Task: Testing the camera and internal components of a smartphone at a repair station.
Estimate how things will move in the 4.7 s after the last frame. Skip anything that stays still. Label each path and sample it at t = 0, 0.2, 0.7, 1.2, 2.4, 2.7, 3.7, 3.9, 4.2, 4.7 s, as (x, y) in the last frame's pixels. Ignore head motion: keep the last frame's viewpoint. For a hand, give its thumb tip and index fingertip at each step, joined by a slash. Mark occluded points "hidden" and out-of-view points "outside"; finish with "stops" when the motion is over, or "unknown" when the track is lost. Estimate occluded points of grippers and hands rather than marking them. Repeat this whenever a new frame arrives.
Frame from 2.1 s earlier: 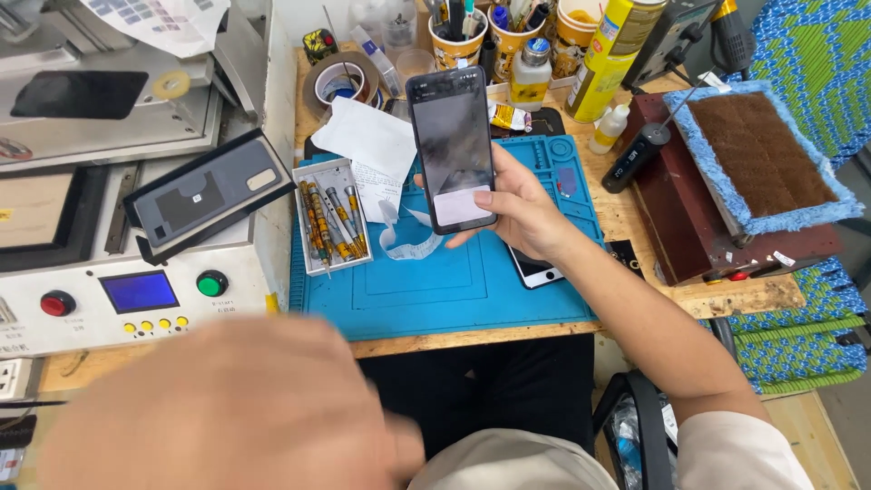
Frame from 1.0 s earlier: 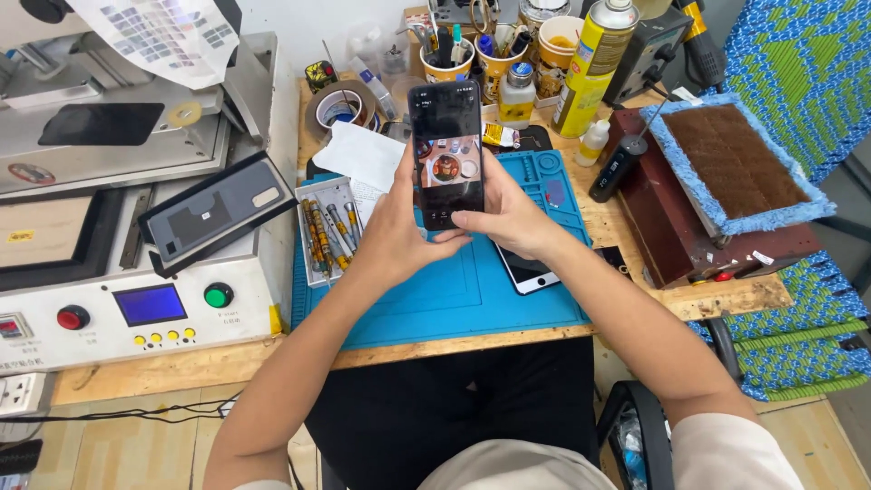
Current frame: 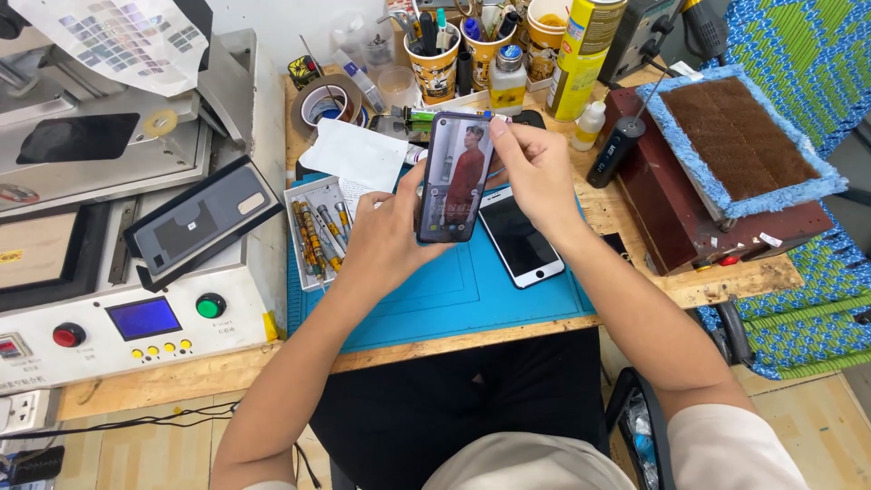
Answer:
left hand: (452, 237)/(430, 161) (450, 231)/(419, 154) (450, 237)/(424, 156) (450, 236)/(424, 155) (450, 239)/(429, 163) (451, 239)/(428, 162) (456, 236)/(414, 147) stops
right hand: (492, 121)/(476, 148) (452, 160)/(453, 123) (490, 127)/(466, 129) (485, 136)/(466, 131) (474, 141)/(465, 138) (491, 137)/(468, 137) (448, 186)/(450, 114) (459, 169)/(454, 110) (483, 150)/(464, 115) (478, 165)/(469, 112)

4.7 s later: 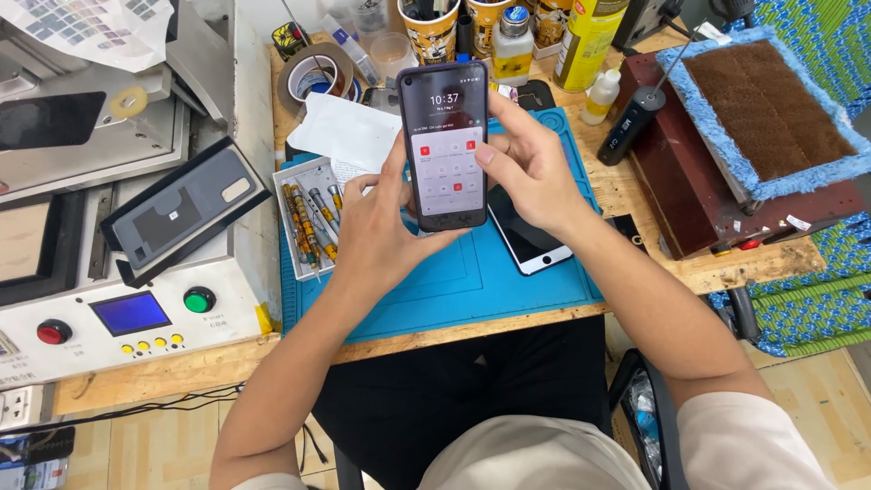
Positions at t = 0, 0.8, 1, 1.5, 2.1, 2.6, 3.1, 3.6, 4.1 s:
purple smartphone with no back cover: (445, 147) (451, 144) (459, 148) (460, 151) (459, 189) (466, 195) (528, 215) (477, 199) (465, 160)
left hand: (461, 230)/(407, 128) (476, 224)/(396, 129) (482, 223)/(410, 140) (486, 231)/(414, 143) (499, 269)/(477, 201) (465, 275)/(476, 219) (468, 280)/(475, 225) (470, 269)/(470, 223) (496, 250)/(455, 178)
right hand: (480, 146)/(471, 85) (461, 171)/(473, 85) (449, 179)/(479, 95) (446, 180)/(480, 95) (492, 205)/(396, 160) (479, 198)/(403, 155) (501, 191)/(464, 167) (465, 188)/(417, 142) (463, 180)/(422, 129)

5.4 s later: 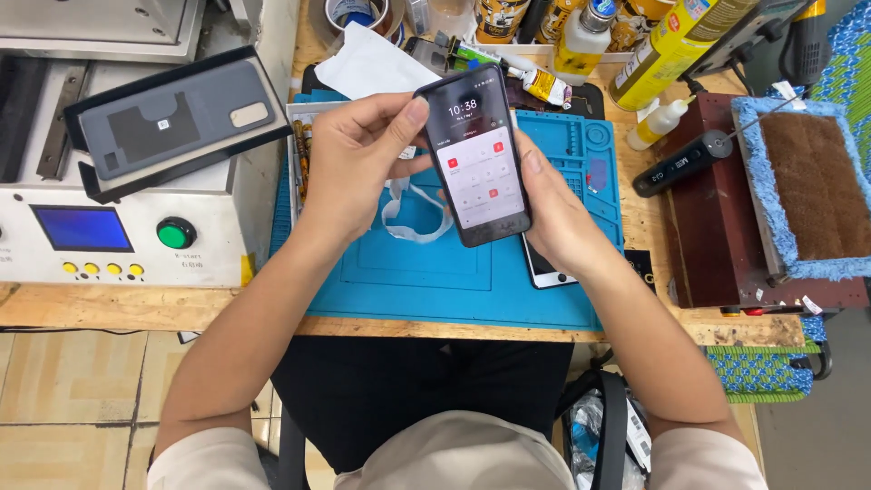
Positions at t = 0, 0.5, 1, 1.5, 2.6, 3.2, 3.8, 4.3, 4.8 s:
purple smartphone with no back cover: (474, 155) (469, 157) (483, 144) (489, 141) (499, 151) (547, 121) (564, 109) (548, 114) (554, 113)
curled white paper receipt: (415, 214) (415, 214) (415, 214) (415, 214) (415, 214) (415, 214) (466, 217) (456, 144) (442, 129)
left hand: (423, 104)/(432, 98) (414, 110)/(425, 92) (453, 145)/(439, 66) (459, 155)/(440, 59) (452, 139)/(456, 66) (455, 234)/(421, 215) (457, 186)/(470, 164) (436, 135)/(437, 82) (426, 112)/(424, 62)
right hand: (523, 155)/(480, 111) (513, 174)/(475, 119) (500, 191)/(488, 116) (520, 172)/(494, 112) (545, 146)/(459, 143) (592, 129)/(495, 122) (620, 113)/(528, 100) (587, 134)/(546, 80) (510, 216)/(545, 92)

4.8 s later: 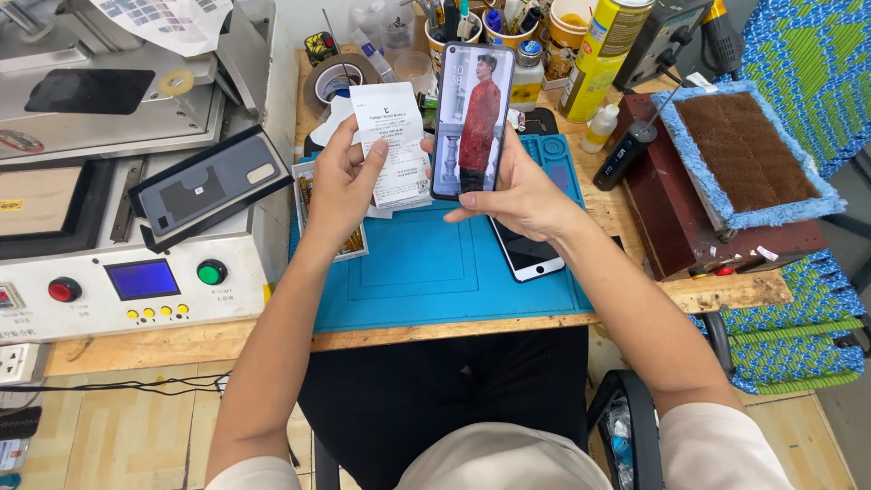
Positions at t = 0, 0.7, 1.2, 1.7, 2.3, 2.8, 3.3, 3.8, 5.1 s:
purple smartphone with no back cover: (471, 121) (464, 125) (452, 139) (445, 151) (444, 145) (445, 143) (442, 142) (447, 144) (476, 167)
curled white paper receipt: (391, 146) (409, 198) hidden hidden hidden hidden hidden hidden hidden
left hand: (384, 140)/(379, 107) (399, 168)/(368, 103) (467, 221)/(421, 118) (460, 237)/(411, 121) (451, 225)/(405, 114) (451, 223)/(402, 115) (455, 221)/(396, 113) (455, 223)/(404, 119) (463, 236)/(449, 147)
right hand: (456, 203)/(463, 108) (491, 141)/(466, 104) (472, 160)/(457, 126) (449, 181)/(439, 140) (450, 186)/(441, 136) (476, 161)/(463, 128) (467, 174)/(464, 127) (478, 159)/(471, 131) (524, 109)/(521, 118)

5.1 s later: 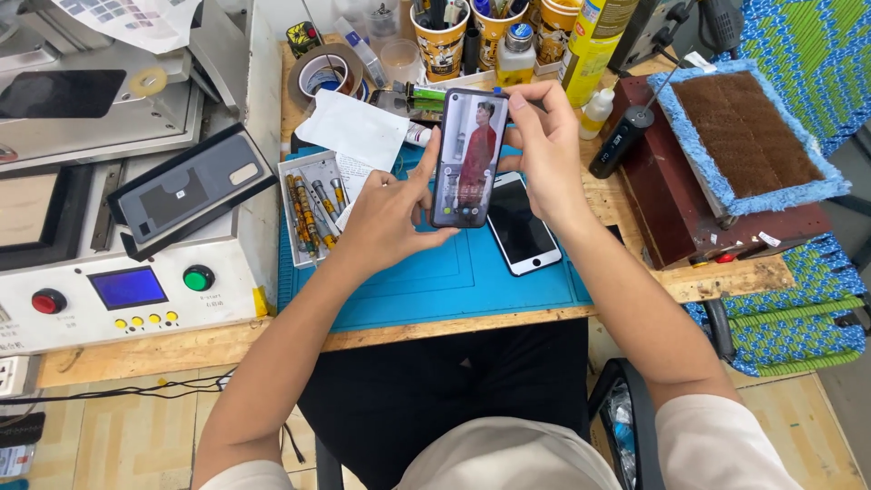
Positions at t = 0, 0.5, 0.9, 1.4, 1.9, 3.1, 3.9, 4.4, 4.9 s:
purple smartphone with no back cover: (468, 158) (465, 152) (466, 151) (468, 150) (470, 151) (476, 155) (472, 152) (456, 132) (488, 178)
left hand: (458, 230)/(439, 138) (457, 224)/(436, 136) (459, 222)/(434, 136) (461, 223)/(433, 134) (463, 225)/(434, 137) (464, 224)/(442, 144) (465, 222)/(434, 140) (455, 207)/(422, 134) (482, 259)/(482, 223)
right hand: (516, 95)/(513, 104) (480, 123)/(504, 95) (507, 106)/(508, 90) (507, 111)/(509, 88) (505, 117)/(514, 88) (500, 118)/(523, 95) (506, 117)/(515, 90) (456, 167)/(482, 75) (527, 228)/(434, 135)

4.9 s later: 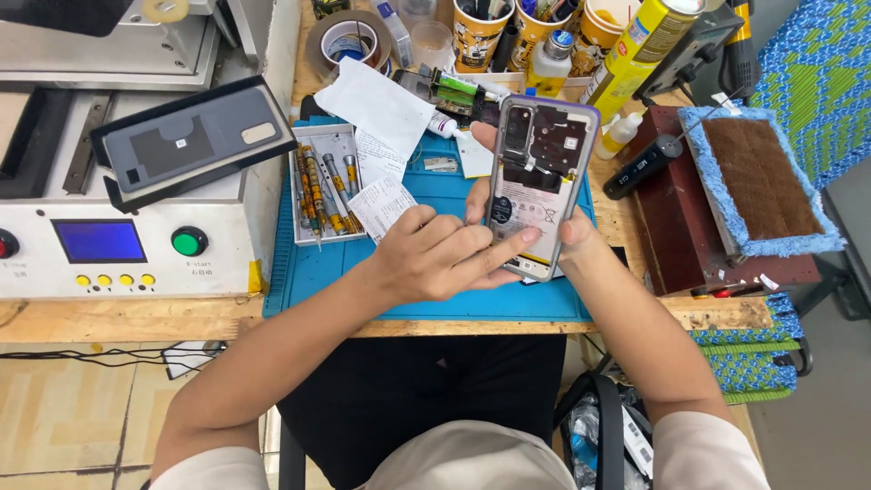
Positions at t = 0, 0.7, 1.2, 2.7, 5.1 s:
purple smartphone with no back cover: (539, 186) (538, 190) (540, 194) (511, 146) (491, 115)
left hand: (519, 270)/(532, 234) (515, 272)/(526, 236) (515, 273)/(525, 238) (480, 231)/(484, 132) unknown
right hand: (572, 245)/(478, 130) (575, 247)/(483, 141) (538, 235)/(490, 179) (469, 182)/(542, 96) (505, 159)/(499, 114)

